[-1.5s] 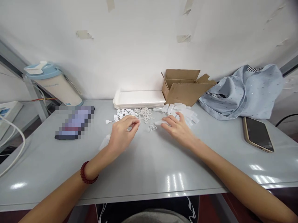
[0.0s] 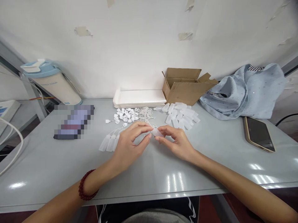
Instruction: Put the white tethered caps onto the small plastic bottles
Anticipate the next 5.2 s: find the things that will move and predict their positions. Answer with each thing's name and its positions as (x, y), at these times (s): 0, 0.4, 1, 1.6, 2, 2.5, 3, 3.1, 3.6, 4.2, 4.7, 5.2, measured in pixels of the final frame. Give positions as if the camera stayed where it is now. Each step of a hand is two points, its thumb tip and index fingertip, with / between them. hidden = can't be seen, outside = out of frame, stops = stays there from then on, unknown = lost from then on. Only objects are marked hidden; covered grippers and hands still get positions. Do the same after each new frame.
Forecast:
small translucent plastic bottle: (157, 133) (157, 133) (156, 135) (156, 135) (156, 132) (156, 138) (156, 141) (155, 141) (146, 139) (131, 147) stops
white tethered cap: (153, 128) (153, 128) (153, 129) (152, 129) (154, 127) (155, 127) (156, 128) (156, 127) (147, 129) (132, 137) (132, 134) (133, 132)
left hand: (149, 134)/(155, 131) (149, 133)/(155, 132) (151, 133)/(153, 130) (152, 134)/(152, 125) (152, 136)/(153, 128) (157, 143)/(158, 128) (157, 147)/(160, 133) (156, 146)/(160, 134) (149, 149)/(148, 133) (131, 153)/(138, 136) (124, 150)/(134, 141) (124, 151)/(134, 143)
right hand: (156, 138)/(156, 133) (157, 137)/(156, 132) (157, 141)/(155, 134) (157, 142)/(153, 128) (159, 136)/(153, 127) (159, 135)/(150, 133) (155, 140)/(150, 135) (154, 140)/(149, 135) (153, 147)/(147, 137) (155, 139)/(152, 134) (154, 139)/(152, 134) (157, 135)/(154, 131)

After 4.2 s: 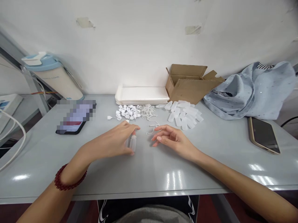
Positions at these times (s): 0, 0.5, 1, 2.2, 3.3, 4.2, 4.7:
small translucent plastic bottle: hidden hidden hidden hidden (174, 114) (174, 114) (163, 126)
white tethered cap: hidden hidden hidden (150, 133) (151, 130) (148, 126) (153, 128)
left hand: (133, 150)/(140, 134) (126, 147)/(136, 139) (126, 148)/(136, 140) (129, 146)/(136, 140) (157, 141)/(152, 131) (150, 129)/(150, 126) (152, 127)/(152, 126)
right hand: (158, 137)/(155, 132) (157, 137)/(155, 132) (160, 133)/(157, 129) (163, 128)/(161, 125) (177, 117)/(170, 115) (185, 118)/(174, 114) (168, 128)/(159, 123)

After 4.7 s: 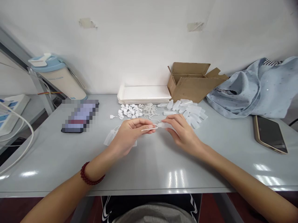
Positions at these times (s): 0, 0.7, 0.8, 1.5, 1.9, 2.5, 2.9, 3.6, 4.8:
small translucent plastic bottle: (164, 125) (162, 133) (162, 133) (162, 136) (162, 138) (162, 134) (160, 138) (141, 140) (140, 142)
white tethered cap: (155, 127) (156, 130) (156, 130) (158, 129) (158, 131) (161, 129) (160, 130) (143, 129) (142, 132)
left hand: (154, 126)/(154, 125) (156, 129)/(157, 129) (156, 129)/(158, 130) (158, 130)/(159, 132) (161, 134)/(162, 135) (160, 138)/(162, 129) (160, 142)/(163, 129) (141, 145)/(146, 136) (141, 145)/(146, 140)
right hand: (170, 127)/(161, 122) (165, 136)/(158, 130) (164, 137)/(157, 130) (162, 140)/(157, 127) (158, 145)/(157, 129) (160, 137)/(158, 129) (160, 136)/(158, 129) (166, 128)/(163, 125) (167, 128)/(160, 126)

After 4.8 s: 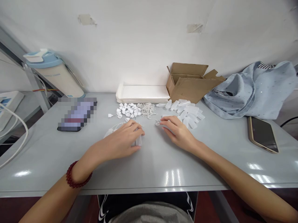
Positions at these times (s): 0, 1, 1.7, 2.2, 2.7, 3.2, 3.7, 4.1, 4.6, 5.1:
small translucent plastic bottle: (169, 117) (169, 117) (169, 117) (169, 117) (169, 117) (168, 117) (168, 118) (168, 119) (157, 129) (156, 130)
white tethered cap: (157, 123) (157, 123) (157, 123) (157, 125) (152, 128) (148, 124) (147, 123) (147, 124) (147, 124) (149, 126)
left hand: (139, 144)/(144, 139) (134, 145)/(142, 139) (133, 145)/(142, 138) (144, 147)/(146, 135) (152, 134)/(151, 132) (146, 126)/(148, 129) (146, 127)/(148, 129) (146, 127)/(148, 130) (147, 127)/(148, 129) (148, 129)/(149, 131)
right hand: (165, 128)/(158, 125) (163, 130)/(158, 129) (162, 132)/(156, 130) (162, 132)/(156, 128) (159, 144)/(151, 127) (168, 124)/(162, 116) (169, 123)/(161, 121) (169, 124)/(164, 124) (166, 133)/(162, 135) (163, 136)/(159, 137)

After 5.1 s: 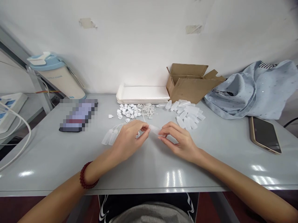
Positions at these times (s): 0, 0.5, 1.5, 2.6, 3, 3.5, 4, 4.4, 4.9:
small translucent plastic bottle: (156, 131) (157, 132) (158, 133) (152, 140) (143, 141) stops
white tethered cap: (149, 126) (152, 128) (158, 126) (153, 129) (145, 130) (146, 130) (145, 129) (145, 131) (144, 133)
left hand: (148, 129)/(149, 132) (150, 131)/(153, 129) (150, 134)/(158, 131) (152, 143)/(156, 136) (144, 145)/(149, 138) (143, 146)/(147, 140) (142, 145)/(147, 140) (150, 147)/(149, 135) (148, 118)/(148, 120)
right hand: (163, 136)/(159, 138) (162, 139)/(157, 132) (158, 139)/(155, 125) (155, 142)/(149, 134) (156, 142)/(151, 135) (154, 156)/(145, 141) (154, 156)/(146, 141) (157, 147)/(150, 136) (180, 120)/(180, 119)

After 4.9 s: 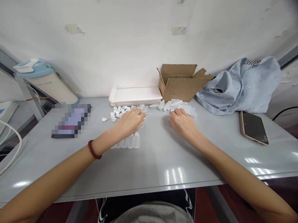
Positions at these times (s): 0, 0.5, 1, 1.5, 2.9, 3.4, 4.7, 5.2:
small translucent plastic bottle: (171, 115) (166, 121) (153, 130) (152, 132) (149, 138) (142, 141) stops
white tethered cap: (144, 114) (147, 118) (146, 129) (149, 130) (148, 131) (143, 133) (140, 133) (140, 133)
left hand: (140, 119)/(141, 121) (143, 120)/(143, 123) (146, 131)/(147, 131) (147, 131)/(150, 132) (149, 144)/(150, 135) (140, 146)/(145, 137) (139, 128)/(140, 127) (142, 114)/(143, 118)
right hand: (172, 119)/(172, 118) (167, 124)/(168, 123) (152, 135)/(150, 130) (152, 137)/(149, 131) (148, 138)/(148, 133) (148, 146)/(143, 139) (157, 131)/(153, 128) (177, 117)/(179, 117)

